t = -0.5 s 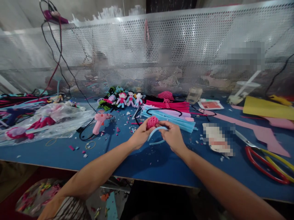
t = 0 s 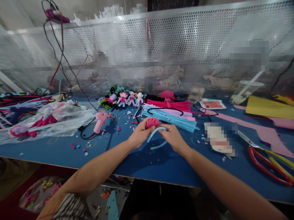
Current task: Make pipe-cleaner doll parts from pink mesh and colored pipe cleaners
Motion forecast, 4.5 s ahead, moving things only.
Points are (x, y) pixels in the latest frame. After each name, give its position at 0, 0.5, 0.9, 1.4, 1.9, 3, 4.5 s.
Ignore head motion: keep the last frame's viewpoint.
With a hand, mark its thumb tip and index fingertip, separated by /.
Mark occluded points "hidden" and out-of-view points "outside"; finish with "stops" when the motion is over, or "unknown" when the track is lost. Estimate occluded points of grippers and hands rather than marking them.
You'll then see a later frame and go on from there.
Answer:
pink foam mesh piece: (152, 123) (154, 125) (155, 128) (152, 126) (162, 132) (156, 123) (157, 122)
light blue pipe cleaner: (158, 129) (160, 132) (161, 132) (158, 125) (161, 138) (173, 144) (171, 146)
left hand: (157, 126)/(157, 120) (160, 131)/(159, 118) (159, 135)/(160, 128) (159, 133)/(157, 128) (163, 134)/(160, 136) (158, 126)/(157, 120) (154, 125)/(152, 121)
right hand: (157, 129)/(152, 129) (156, 127)/(153, 120) (155, 129)/(154, 124) (161, 122)/(160, 122) (159, 124)/(159, 124) (160, 124)/(156, 122) (159, 126)/(154, 121)

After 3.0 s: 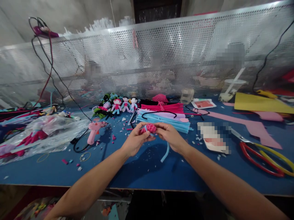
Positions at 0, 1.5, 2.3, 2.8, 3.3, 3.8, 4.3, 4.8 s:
pink foam mesh piece: (150, 128) (151, 128) (149, 128) (147, 128) (139, 125) (143, 124) (149, 129) (150, 127)
light blue pipe cleaner: (167, 149) (164, 152) (157, 153) (161, 154) (160, 115) (152, 119) (157, 118) (157, 118)
left hand: (151, 132)/(151, 126) (148, 131)/(145, 127) (150, 131)/(147, 131) (148, 130)/(147, 124) (142, 126)/(140, 121) (142, 124)/(144, 121) (147, 129)/(148, 125) (148, 131)/(146, 128)
right hand: (154, 129)/(150, 127) (154, 132)/(148, 126) (151, 131)/(151, 133) (152, 129)/(154, 124) (168, 116)/(168, 114) (156, 125)/(157, 117) (152, 129)/(150, 124) (149, 131)/(147, 124)

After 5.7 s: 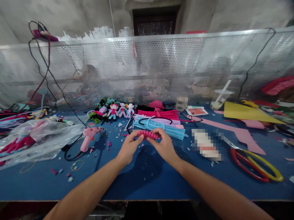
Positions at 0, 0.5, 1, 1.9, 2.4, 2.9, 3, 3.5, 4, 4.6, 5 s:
pink foam mesh piece: (147, 134) (147, 137) (149, 136) (143, 137) (143, 136) (149, 132) (146, 132) (141, 137) (141, 140) (142, 138) (140, 136)
left hand: (145, 135)/(147, 135) (142, 133)/(144, 128) (150, 141)/(150, 136) (149, 141)/(149, 133) (149, 142)/(144, 127) (138, 131)/(136, 125) (140, 134)/(137, 125) (151, 143)/(148, 131) (151, 145)/(147, 134) (148, 138)/(147, 142) (140, 131)/(147, 136)
right hand: (149, 137)/(152, 135) (150, 136)/(149, 129) (149, 138)/(149, 131) (147, 140)/(145, 140) (150, 138)/(147, 135) (157, 129)/(157, 128) (156, 130)/(156, 129) (145, 141)/(144, 139) (148, 140)/(146, 134) (149, 138)/(148, 136) (148, 142)/(144, 140)

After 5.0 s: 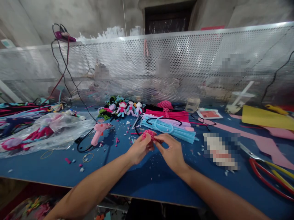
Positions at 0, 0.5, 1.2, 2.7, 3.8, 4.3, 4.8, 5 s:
pink foam mesh piece: (149, 134) (148, 134) (150, 136) (153, 137) (158, 137) (153, 134) (151, 135) (149, 133)
left hand: (149, 130)/(156, 136) (148, 128)/(152, 128) (157, 140)/(154, 127) (151, 134)/(152, 133) (156, 137)/(157, 129) (151, 134)/(152, 131) (150, 134)/(150, 131) (148, 132)/(147, 129)
right hand: (157, 141)/(153, 139) (154, 146)/(147, 134) (160, 139)/(156, 136) (157, 141)/(152, 133) (158, 143)/(156, 132) (156, 139)/(160, 141) (154, 143)/(152, 142) (151, 147)/(149, 141)

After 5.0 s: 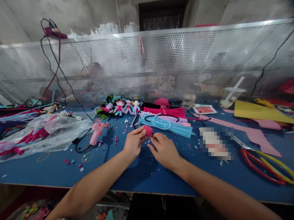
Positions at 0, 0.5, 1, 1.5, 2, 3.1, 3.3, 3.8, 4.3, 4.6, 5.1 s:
pink foam mesh piece: (147, 130) (143, 128) (144, 128) (148, 132) (153, 133) (160, 140) (158, 137) (151, 130) stops
light blue pipe cleaner: (162, 123) (157, 119) (156, 122) (158, 141) (150, 138) (157, 137) (156, 134) (154, 143) (156, 139) stops
left hand: (147, 129)/(146, 126) (143, 126)/(142, 123) (144, 127)/(143, 124) (149, 130)/(148, 128) (153, 133)/(152, 130) (159, 142)/(156, 135) (157, 138)/(153, 132) (151, 132)/(146, 127) (151, 132)/(148, 129) stops
right hand: (151, 143)/(148, 137) (156, 124)/(155, 125) (155, 127)/(155, 127) (157, 136)/(158, 136) (154, 133)/(154, 133) (156, 129)/(159, 132) (156, 129)/(157, 129) (152, 135)/(149, 127) (155, 133)/(151, 127) (155, 133)/(152, 131) (155, 132)/(155, 137)

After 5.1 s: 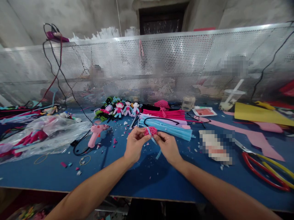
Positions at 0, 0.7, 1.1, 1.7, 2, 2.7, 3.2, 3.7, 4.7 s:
pink foam mesh piece: (151, 131) (151, 131) (148, 132) (155, 139) (157, 140) (152, 132) (151, 131) (148, 131) (151, 130)
light blue pipe cleaner: (153, 140) (154, 143) (151, 139) (155, 142) (156, 144) (150, 134) (146, 128) (148, 134) (148, 132)
left hand: (151, 136)/(145, 133) (151, 136)/(147, 133) (149, 135)/(148, 126) (155, 142)/(156, 134) (156, 143)/(156, 132) (149, 133)/(148, 131) (148, 132)/(146, 131) (145, 131)/(142, 133) (147, 132)/(143, 132)
right hand: (153, 135)/(154, 140) (152, 134)/(152, 143) (152, 138)/(152, 148) (157, 133)/(157, 136) (155, 132)/(156, 135) (154, 136)/(150, 130) (154, 133)/(156, 134) (154, 135)/(154, 136) (158, 130)/(161, 133)

